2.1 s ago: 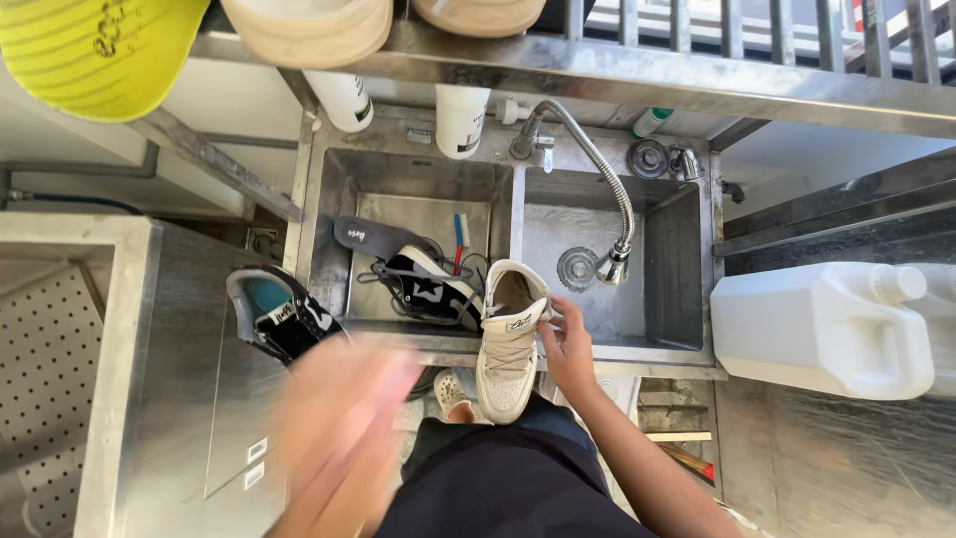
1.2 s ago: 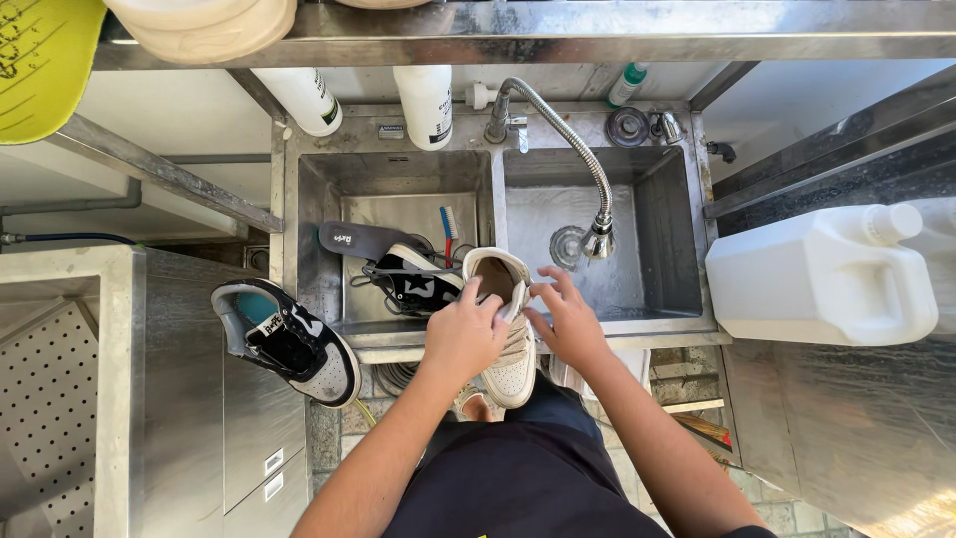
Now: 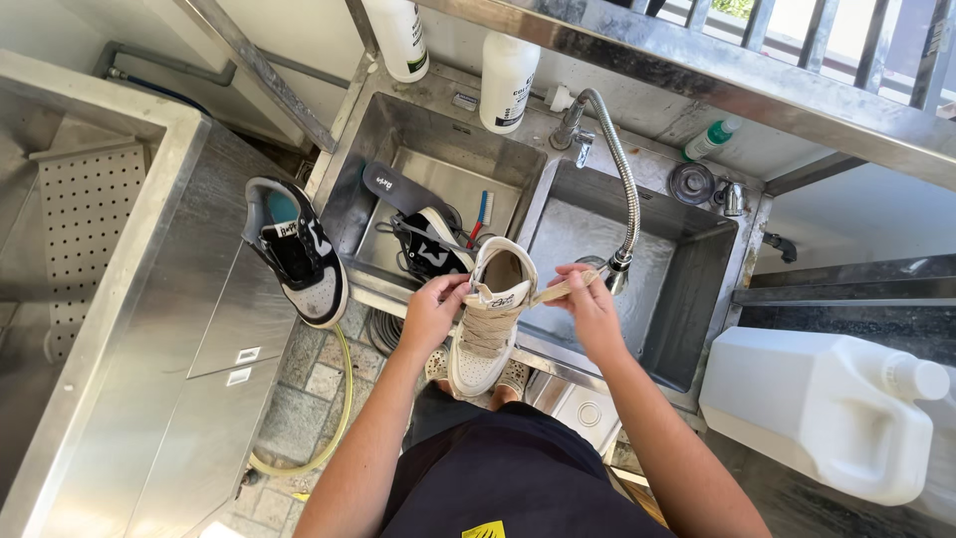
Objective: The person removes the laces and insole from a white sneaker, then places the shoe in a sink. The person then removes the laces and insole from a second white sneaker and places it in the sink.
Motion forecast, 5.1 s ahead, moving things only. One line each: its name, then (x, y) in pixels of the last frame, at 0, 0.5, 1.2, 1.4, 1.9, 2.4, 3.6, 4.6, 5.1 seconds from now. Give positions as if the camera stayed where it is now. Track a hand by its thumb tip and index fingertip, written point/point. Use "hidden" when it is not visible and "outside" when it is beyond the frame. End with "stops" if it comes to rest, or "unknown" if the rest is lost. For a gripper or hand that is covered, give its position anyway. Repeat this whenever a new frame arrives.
white sneaker: (490, 317) (489, 320) (475, 320) (470, 321) (471, 315) (471, 318) (469, 323) (477, 332) (473, 323)
white shoelace: (487, 327) (484, 332) (473, 337) (473, 332) (466, 323) (464, 323) (461, 328) (481, 339) (477, 334)
left hand: (468, 289)/(470, 278) (467, 293)/(464, 290) (450, 302)/(452, 285) (446, 299)/(448, 290) (450, 296)/(448, 284) (445, 301)/(445, 295) (439, 302)/(442, 291) (438, 308)/(442, 301) (417, 289)/(422, 292)
right hand: (572, 279)/(561, 273) (512, 321)/(533, 298) (481, 307)/(520, 283) (462, 321)/(482, 300) (456, 314)/(463, 307) stops

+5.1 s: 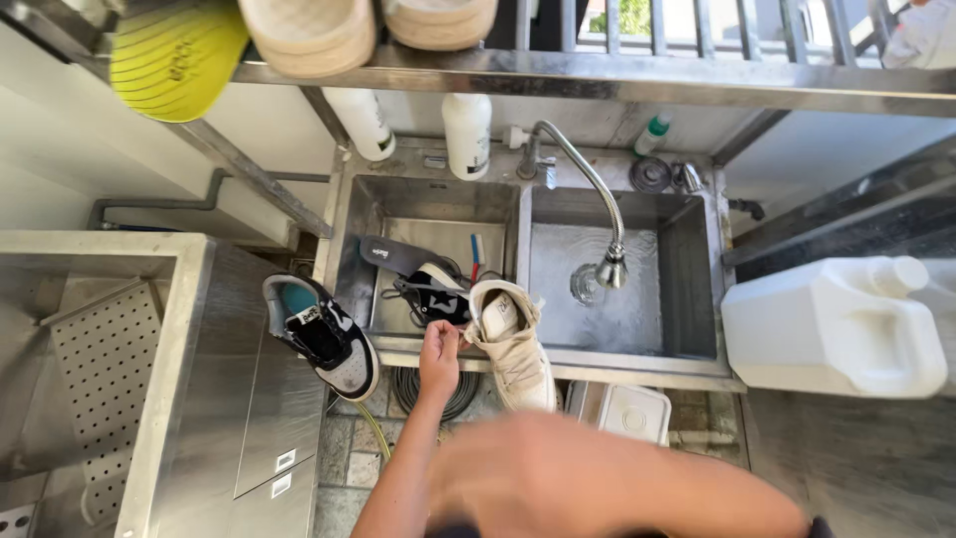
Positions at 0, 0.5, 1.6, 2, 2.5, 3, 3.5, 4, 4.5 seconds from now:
white shoelace: (515, 359) (495, 357) (513, 355) (526, 358) (534, 363) (524, 358) stops
left hand: (451, 329)/(456, 332) (468, 351)/(464, 326) (474, 340)/(471, 330) (528, 335)/(522, 321) (543, 318)/(538, 299) (530, 326)/(514, 333) (517, 328)/(524, 304) (535, 333)/(533, 305) (535, 333)/(534, 303)
right hand: (486, 462)/(463, 453) (489, 350)/(493, 340) (545, 353)/(549, 353) (554, 323)/(546, 297) (553, 322)/(545, 312) (534, 325)/(531, 314) (530, 321)/(532, 313) (549, 311)/(547, 310) (557, 308)/(552, 309)

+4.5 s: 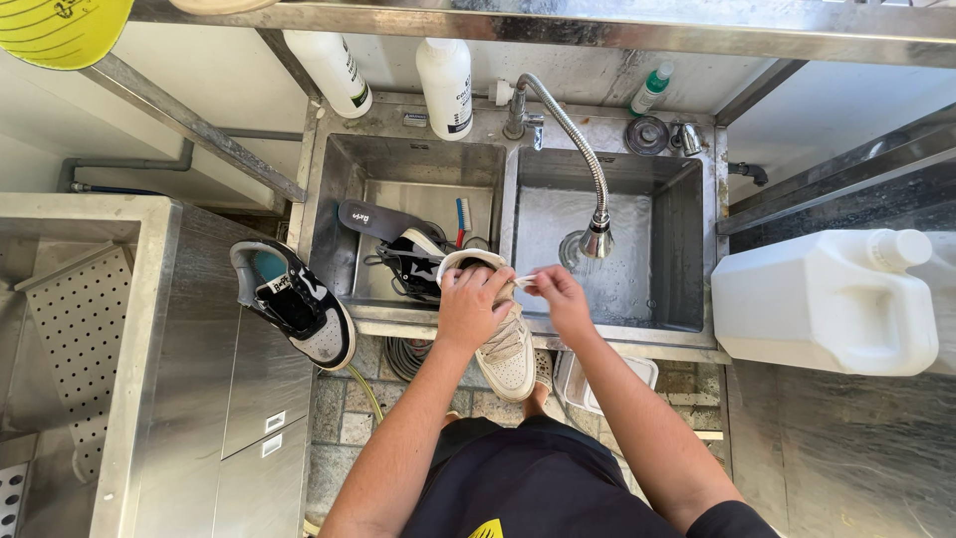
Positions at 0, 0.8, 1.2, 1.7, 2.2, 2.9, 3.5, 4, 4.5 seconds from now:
white sneaker: (494, 327) (493, 324) (487, 313) (490, 317) (489, 313) (488, 319) (490, 317) (480, 301) (495, 313)
white shoelace: (505, 332) (508, 329) (503, 312) (488, 320) (501, 320) (489, 326) (484, 310) (470, 297) (486, 313)
left hand: (514, 306)/(513, 276) (508, 308)/(514, 267) (501, 311)/(495, 303) (477, 320)/(455, 325) (497, 336)/(490, 336) (457, 299)/(453, 291) (486, 335)/(470, 319) (528, 331)/(504, 319) (470, 336)/(480, 337)
right hand: (541, 279)/(536, 281) (565, 297)/(561, 300) (497, 333)/(539, 287) (497, 324)/(521, 289) (502, 324)/(519, 285) (508, 314)/(528, 312) (496, 332)/(528, 285) (495, 332)/(517, 289) (500, 326)/(527, 289)

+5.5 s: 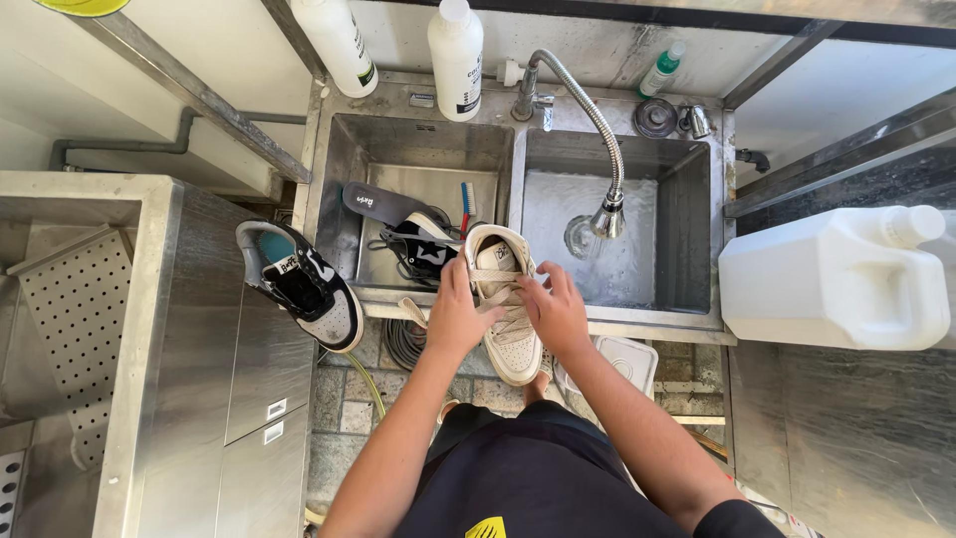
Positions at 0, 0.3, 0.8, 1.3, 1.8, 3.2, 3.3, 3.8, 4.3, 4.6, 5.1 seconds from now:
white sneaker: (503, 303) (501, 295) (500, 300) (508, 297) (505, 297) (506, 296) (505, 297) (503, 280) (503, 283) (501, 281) (500, 276)
white shoelace: (505, 303) (501, 297) (504, 301) (511, 308) (513, 323) (511, 311) (507, 310) (499, 292) (482, 292) (466, 285) (485, 282)
left hand: (501, 312)/(464, 251) (508, 312)/(460, 258) (508, 312)/(461, 263) (509, 312)/(475, 273) (487, 303)/(477, 294) (494, 293)/(490, 301) (490, 290)/(488, 295) (475, 275)/(474, 279) (391, 273)/(397, 276) (378, 273)/(350, 253) (438, 295)/(424, 291)
right hand: (524, 298)/(523, 280) (515, 335)/(523, 322) (530, 300)/(538, 297) (532, 287)/(543, 278) (578, 335)/(578, 335) (511, 251)/(517, 242) (516, 250)/(521, 243) (531, 249)/(538, 252) (534, 255)/(550, 252) (532, 254)/(548, 251) (526, 264)/(542, 249)

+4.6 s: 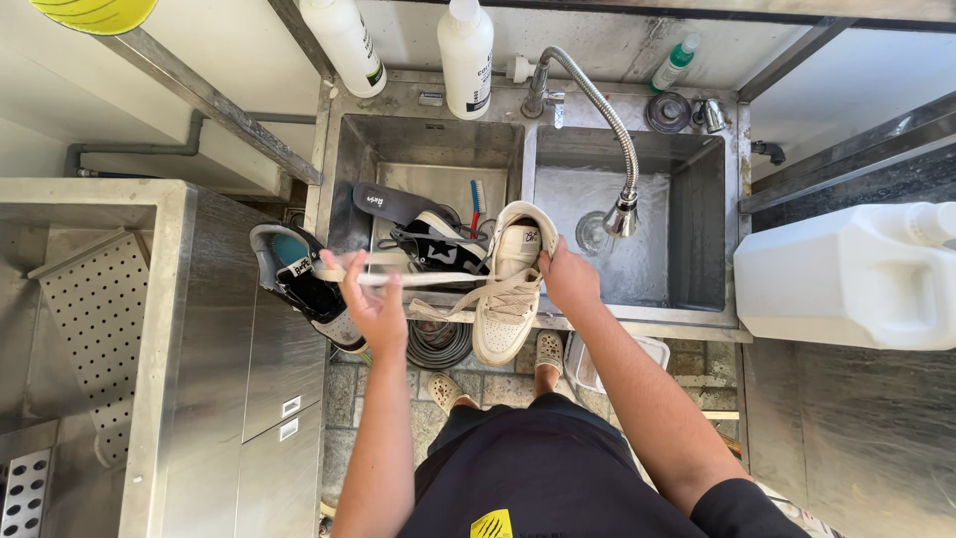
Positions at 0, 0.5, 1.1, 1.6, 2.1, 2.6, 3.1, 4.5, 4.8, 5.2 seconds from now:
white shoelace: (478, 287) (496, 284) (490, 288) (502, 292) (488, 288) (518, 300) (506, 296) stops
left hand: (391, 276)/(363, 256) (450, 297)/(436, 293) (518, 308)/(514, 308) (506, 343)/(514, 341) (533, 302)/(529, 295) (512, 311)/(504, 301) (462, 264)/(461, 271) (482, 295)/(480, 294) (484, 284)/(480, 292) (477, 297)/(472, 297)
right hand: (543, 254)/(559, 251) (538, 265)/(553, 249) (539, 280)/(538, 268) (537, 276)/(537, 268) (541, 280)/(534, 274) (542, 280)/(532, 267) (542, 287)/(548, 295) (540, 299)/(542, 305) (542, 292)/(542, 295) (562, 289)/(557, 291)

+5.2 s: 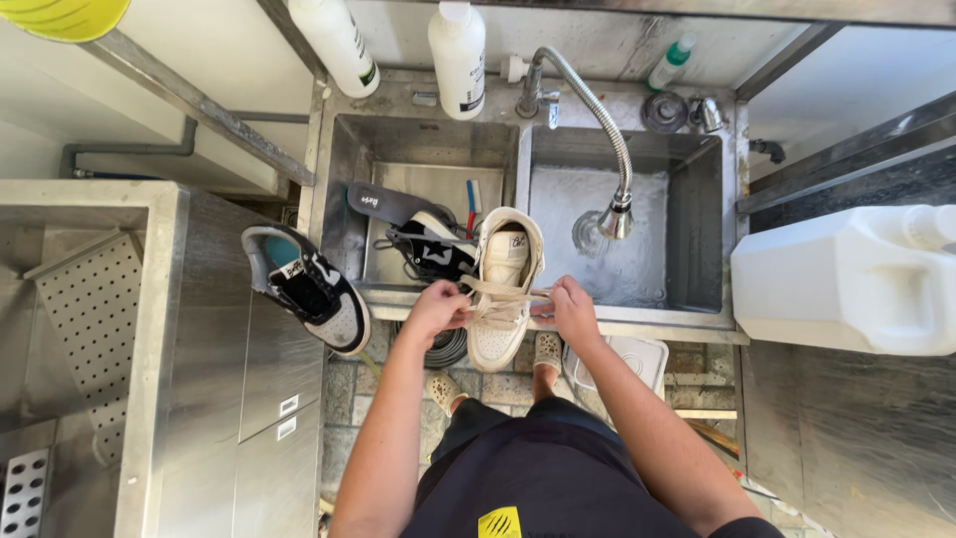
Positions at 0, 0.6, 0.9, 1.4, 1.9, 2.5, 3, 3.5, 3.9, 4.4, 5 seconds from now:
left hand: (468, 296)/(463, 297) (456, 290)/(446, 290) (445, 290)/(438, 293) (470, 285)/(465, 283) (426, 287)/(419, 271) (440, 280)/(445, 293) (418, 274)/(401, 267) (507, 316)/(488, 289) (487, 303)/(493, 291) (466, 298)/(474, 289) (444, 283)/(424, 299)
right hand: (553, 288)/(549, 290) (560, 285)/(562, 280) (548, 290)/(554, 286) (533, 297)/(538, 291) (573, 297)/(577, 278) (603, 301)/(603, 299) (573, 305)/(584, 282) (572, 311)/(584, 308) (550, 327)/(558, 317) (521, 271)/(531, 247) (534, 309)/(529, 296)

